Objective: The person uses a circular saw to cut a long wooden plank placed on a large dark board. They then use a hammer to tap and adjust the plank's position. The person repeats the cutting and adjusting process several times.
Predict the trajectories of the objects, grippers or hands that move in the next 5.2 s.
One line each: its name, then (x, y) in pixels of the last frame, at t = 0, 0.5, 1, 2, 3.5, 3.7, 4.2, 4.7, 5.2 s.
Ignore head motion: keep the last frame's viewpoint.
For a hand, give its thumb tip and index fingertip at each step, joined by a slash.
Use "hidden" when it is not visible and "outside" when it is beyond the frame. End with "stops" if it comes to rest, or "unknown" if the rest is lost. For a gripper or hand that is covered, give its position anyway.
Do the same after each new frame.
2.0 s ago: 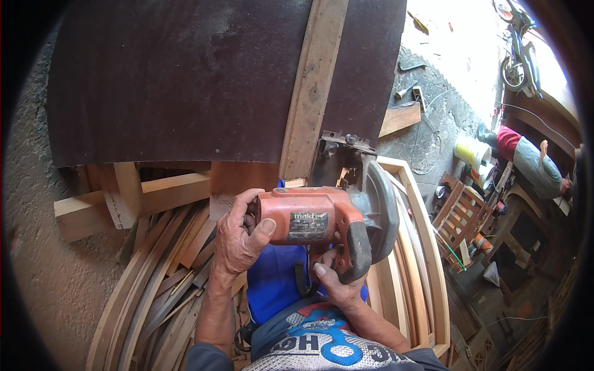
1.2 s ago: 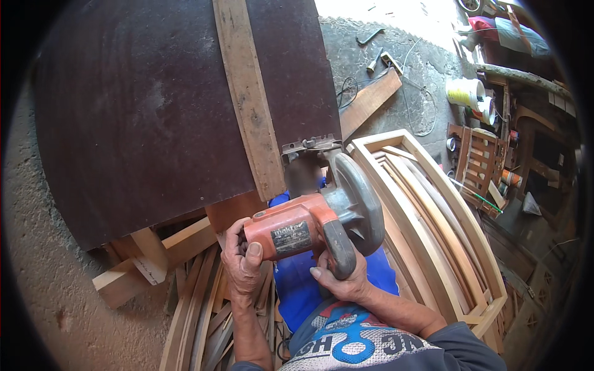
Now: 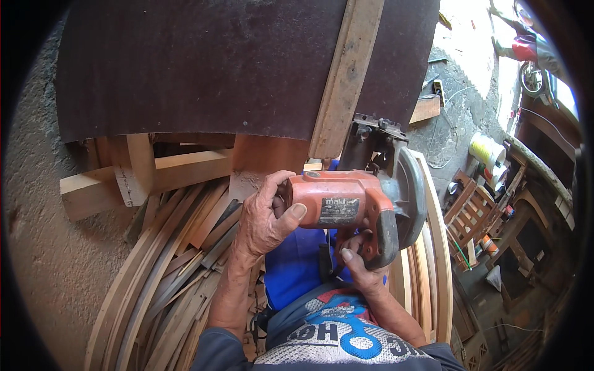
right hand: (344, 250)/(364, 214) (346, 249)/(354, 236) (346, 252)/(359, 222) (344, 251)/(369, 211) (344, 253)/(363, 214) (340, 251)/(360, 213) (344, 251)/(366, 212) (345, 252)/(365, 213) (340, 251)/(359, 213)

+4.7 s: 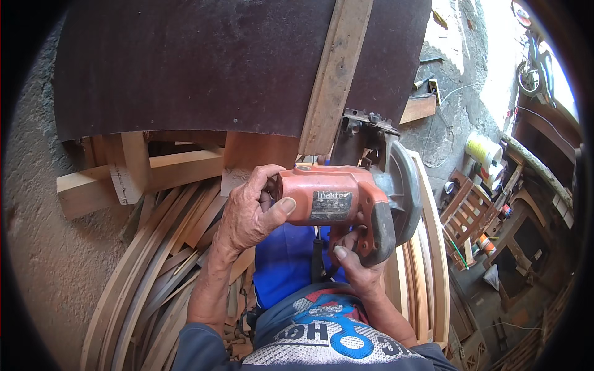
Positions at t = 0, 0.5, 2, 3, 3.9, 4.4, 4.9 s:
orange circular saw: (355, 197) (352, 197) (440, 179) (402, 80) (387, 64) (398, 54) (398, 54)
left hand: (295, 205)/(281, 173) (292, 203)/(278, 171) (351, 13)/outside outside (342, 6)/outside outside (283, 147)/(289, 152)
right hand: (337, 250)/(357, 210) (332, 248)/(351, 211) (460, 210)/(460, 185) (389, 94)/(385, 85) (373, 79)/(372, 76) outside outside

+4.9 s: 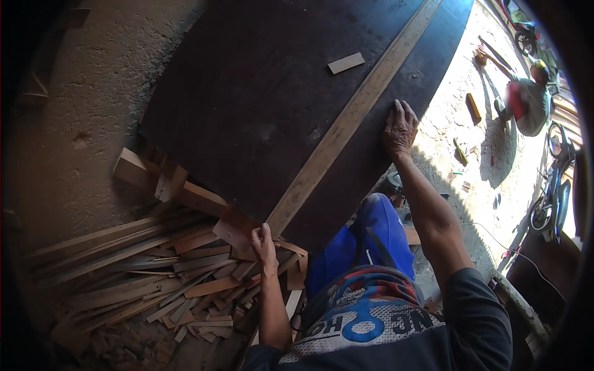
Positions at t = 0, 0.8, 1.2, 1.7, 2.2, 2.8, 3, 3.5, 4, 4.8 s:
left hand: (262, 224)/(266, 229) (253, 215)/(253, 215) (250, 216)/(249, 220) (249, 215)/(249, 219) (249, 214)/(249, 220) (241, 212)/(246, 220) (238, 210)/(240, 219) (238, 207)/(234, 216) (236, 206)/(234, 215) (247, 206)/(248, 217)
right hand: (391, 112)/(397, 101) (384, 118)/(391, 104) (381, 119)/(389, 105) (377, 121)/(387, 104) (380, 120)/(389, 105) (377, 117)/(386, 102) (374, 117)/(381, 102) (371, 119)/(376, 102) (374, 124)/(380, 107) (397, 240)/(394, 231)

